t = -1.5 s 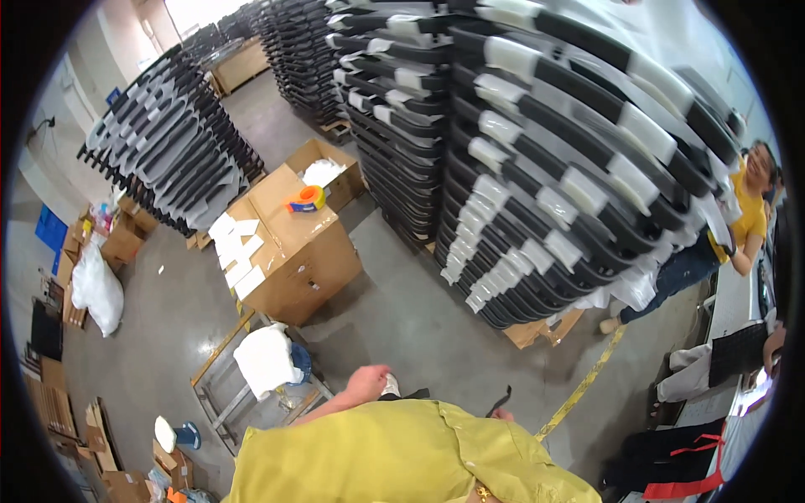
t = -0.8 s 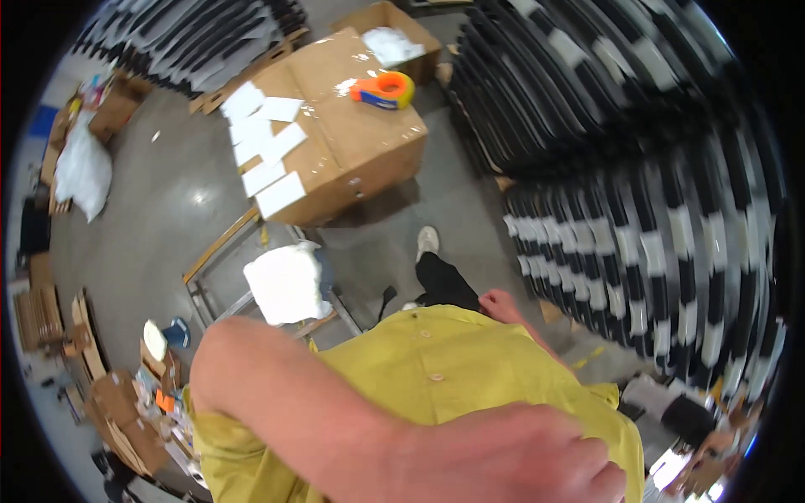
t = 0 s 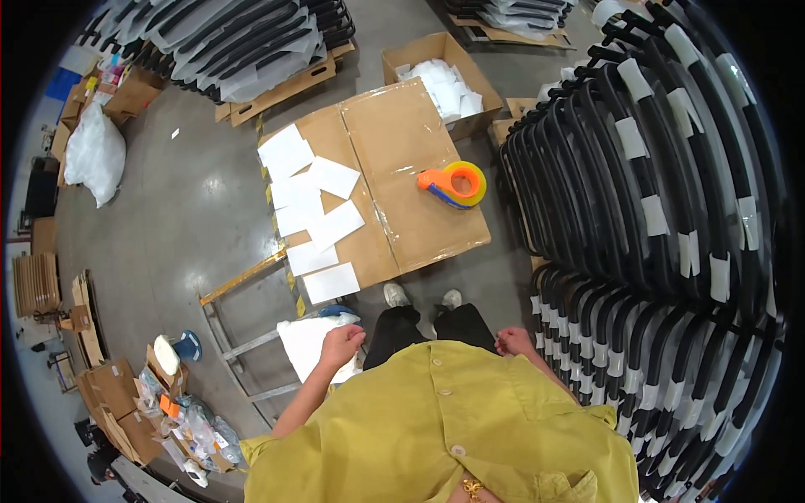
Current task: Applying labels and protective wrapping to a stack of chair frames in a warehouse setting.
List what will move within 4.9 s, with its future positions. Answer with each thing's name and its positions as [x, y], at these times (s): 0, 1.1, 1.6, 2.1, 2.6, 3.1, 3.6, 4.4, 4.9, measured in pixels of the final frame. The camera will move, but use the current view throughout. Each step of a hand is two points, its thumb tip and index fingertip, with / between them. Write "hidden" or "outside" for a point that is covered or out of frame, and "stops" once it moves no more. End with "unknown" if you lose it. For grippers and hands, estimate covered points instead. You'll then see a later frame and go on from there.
orange tape dispenser: [454, 185] [456, 192] [468, 144] [477, 87] [443, 42] [411, 24] [406, 33] [420, 33] [399, 37]
left hand: [363, 335]/[361, 333] [418, 349]/[418, 351] [443, 316]/[440, 319] [417, 260]/[414, 266] [384, 141]/[381, 146] [409, 110]/[411, 116] [526, 133]/[533, 134] [512, 142]/[519, 143] [505, 152]/[512, 153]
right hand: [498, 334]/[497, 338] [468, 189]/[475, 175] [482, 147]/[476, 143] [492, 98]/[490, 96] [464, 50]/[464, 52] [426, 27]/[428, 30] [416, 31]/[419, 37] [432, 35]/[436, 34] [409, 45]/[416, 39]

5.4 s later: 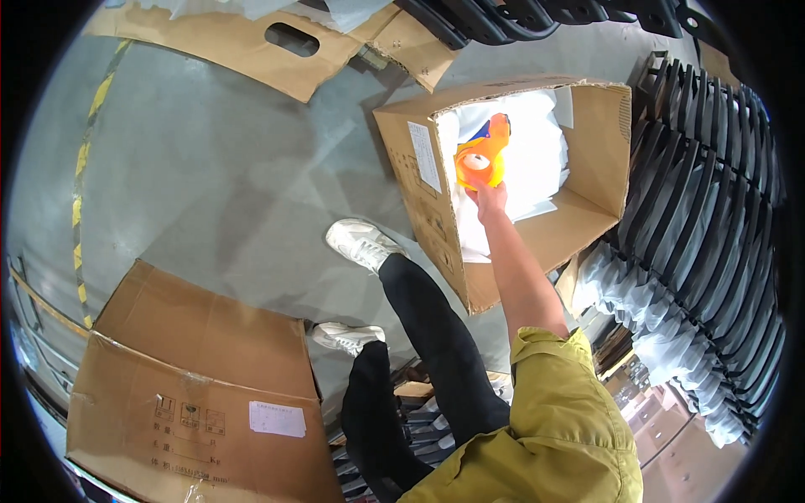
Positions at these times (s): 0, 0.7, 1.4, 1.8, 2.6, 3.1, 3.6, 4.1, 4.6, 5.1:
orange tape dispenser: [482, 156] [488, 212] stops
large taped cardboard box: [201, 402] [201, 402] [175, 401] [180, 422] [163, 447] [145, 453] stops
white foam sheet: outside outside outside outside outside [116, 488] [119, 496] [107, 451] outside outside
left hand: [343, 473]/[348, 474] [412, 479]/[418, 477] outside outside/[267, 501] [270, 486]/[268, 483] [298, 492]/[291, 486] [331, 497]/[330, 489] outside/[340, 501] outside outside
right hand: [473, 177]/[486, 173] [348, 182]/[339, 158] [207, 457]/[187, 420] [219, 477]/[178, 431] [139, 486]/[97, 461] [97, 413]/[92, 401] [87, 425]/[83, 403] [84, 378]/[85, 364] outside outside

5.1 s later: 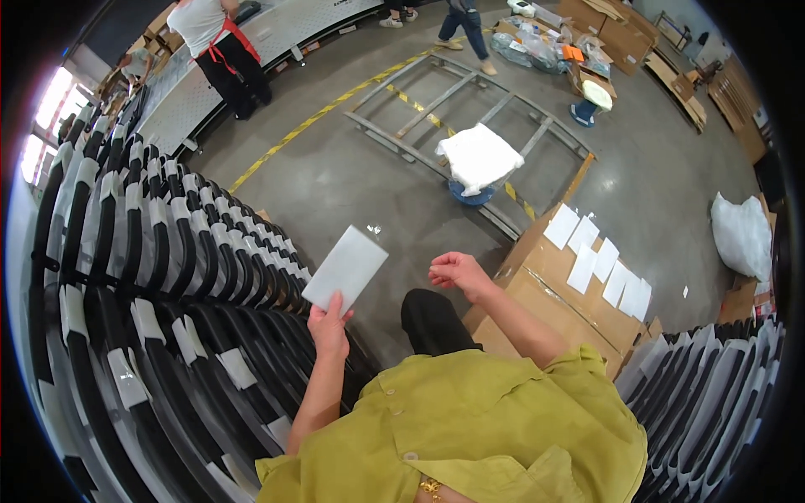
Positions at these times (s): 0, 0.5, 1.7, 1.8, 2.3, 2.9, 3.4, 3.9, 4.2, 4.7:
white foam sheet: [345, 270] [342, 259] [312, 226] [311, 214] [286, 221] [344, 351] [327, 408] [328, 412] [321, 419] [317, 414]
stool with white padded seat and blue base: [478, 161] [486, 168] [336, 176] [317, 171] stops
left hand: [337, 294]/[334, 288] [329, 279]/[326, 280] [319, 247]/[321, 254] [318, 232]/[318, 240] [284, 239]/[280, 248] [331, 413]/[323, 421] [321, 434]/[309, 444] [327, 433]/[326, 439] [329, 435]/[323, 439] [338, 421]/[324, 421]
right hand: [434, 263]/[435, 261] [489, 196]/[496, 208] [348, 178]/[354, 174] [330, 179]/[329, 177] [305, 203]/[302, 210] [350, 326]/[350, 330] [337, 390]/[334, 391] [347, 400]/[347, 400] [340, 405]/[347, 404] [333, 405]/[339, 403]

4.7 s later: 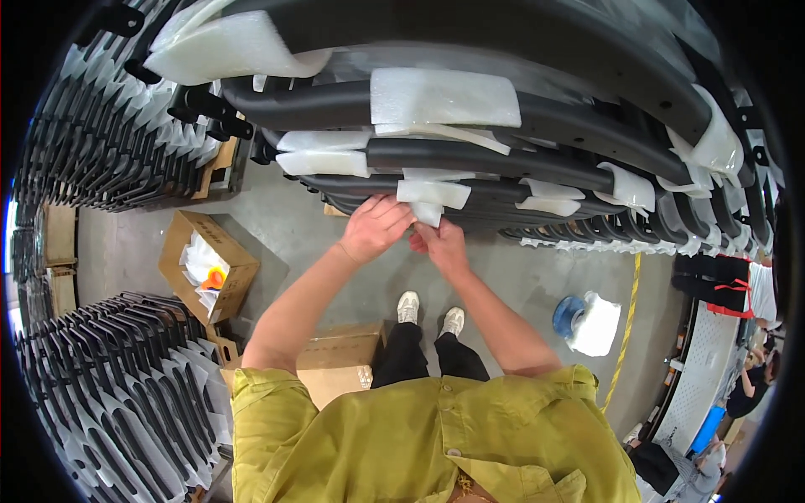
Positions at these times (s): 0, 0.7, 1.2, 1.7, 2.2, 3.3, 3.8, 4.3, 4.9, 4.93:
large taped cardboard box: [330, 362] [330, 362] [330, 362] [330, 362] [330, 362] [316, 422] [376, 438] [496, 419] [510, 418] [508, 419]
white foam sheet: [426, 213] [433, 203] [439, 196] [412, 204] stops
left hand: [401, 226]/[413, 214] [412, 218]/[414, 202] [434, 186]/[435, 178] [413, 348]/[402, 335] [432, 432]/[428, 430] [367, 380]/[388, 382] [428, 407]/[444, 402] [544, 366]/[551, 357] [506, 372]/[512, 357] [501, 374]/[507, 359]
right hand: [419, 223]/[415, 227] [425, 201]/[418, 203] [486, 283]/[483, 285] [490, 311]/[493, 311] [395, 350]/[397, 347] [226, 387]/[214, 387] [289, 430]/[289, 430] [418, 452]/[415, 453] [482, 476]/[475, 477] [483, 477]/[476, 478]

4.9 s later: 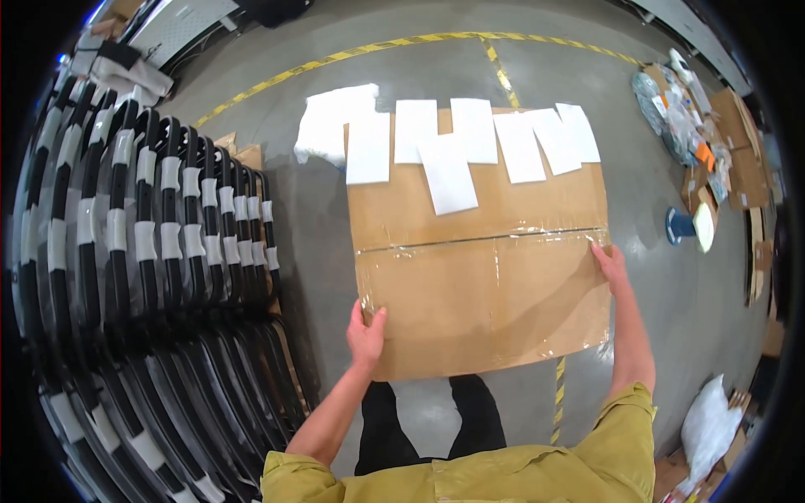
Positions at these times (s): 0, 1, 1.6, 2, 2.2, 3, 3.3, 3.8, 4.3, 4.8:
large taped cardboard box: [479, 241] [384, 273] stops
white foam sheet: [448, 175] [471, 197] [361, 380] [388, 476] [380, 487] [372, 471] [370, 462] [290, 403] [249, 396] [193, 412]
left hand: [381, 312]/[366, 299] [351, 421]/[345, 410] [399, 477]/[405, 475] [410, 485]/[418, 475] [396, 496]/[405, 488] [391, 482]/[401, 474] [387, 473]/[399, 464] [305, 421]/[310, 420] [239, 462]/[229, 460] [157, 430]/[156, 428]
right hand: [593, 244]/[599, 247] [478, 211]/[490, 205] [389, 386]/[382, 376] [411, 478]/[410, 474] [416, 405]/[414, 396] [449, 368]/[444, 364] [480, 430]/[474, 428] [313, 376]/[305, 373] [252, 386]/[250, 384] [180, 406]/[178, 406]

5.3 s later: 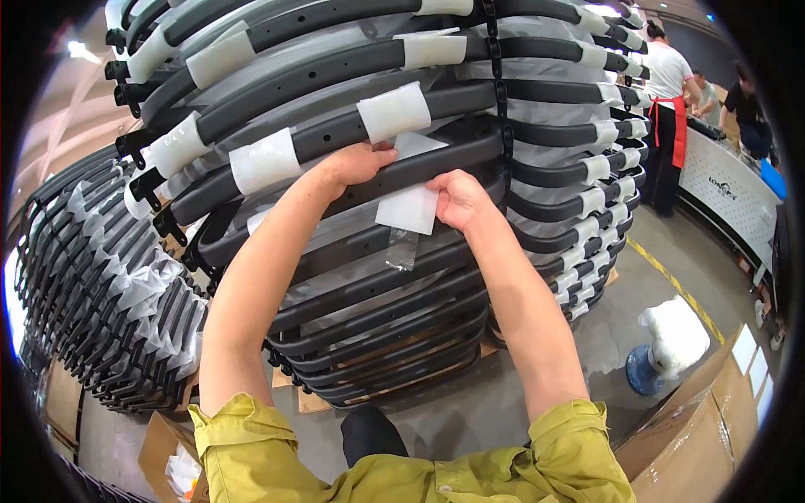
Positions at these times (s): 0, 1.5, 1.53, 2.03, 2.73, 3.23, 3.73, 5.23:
white foam sheet: [410, 195] [420, 172] [420, 171] [418, 157] [415, 170] stops
white foam sheet: [743, 350] [743, 350] [743, 350] [743, 350] [745, 349] [698, 286] [392, 311] [311, 284]
left hand: [400, 152]/[389, 151] [415, 184]/[410, 159] [415, 180]/[408, 151] [394, 177]/[397, 155] [367, 148]/[366, 133] [386, 151]/[404, 131] [403, 320]/[402, 309] [279, 269]/[279, 256]
right hand: [427, 181]/[416, 169] [435, 201]/[432, 210] [436, 201]/[433, 210] [412, 152]/[407, 165] [742, 344]/[753, 353] [721, 308]/[716, 297] [422, 306]/[420, 287] [321, 301]/[319, 309]

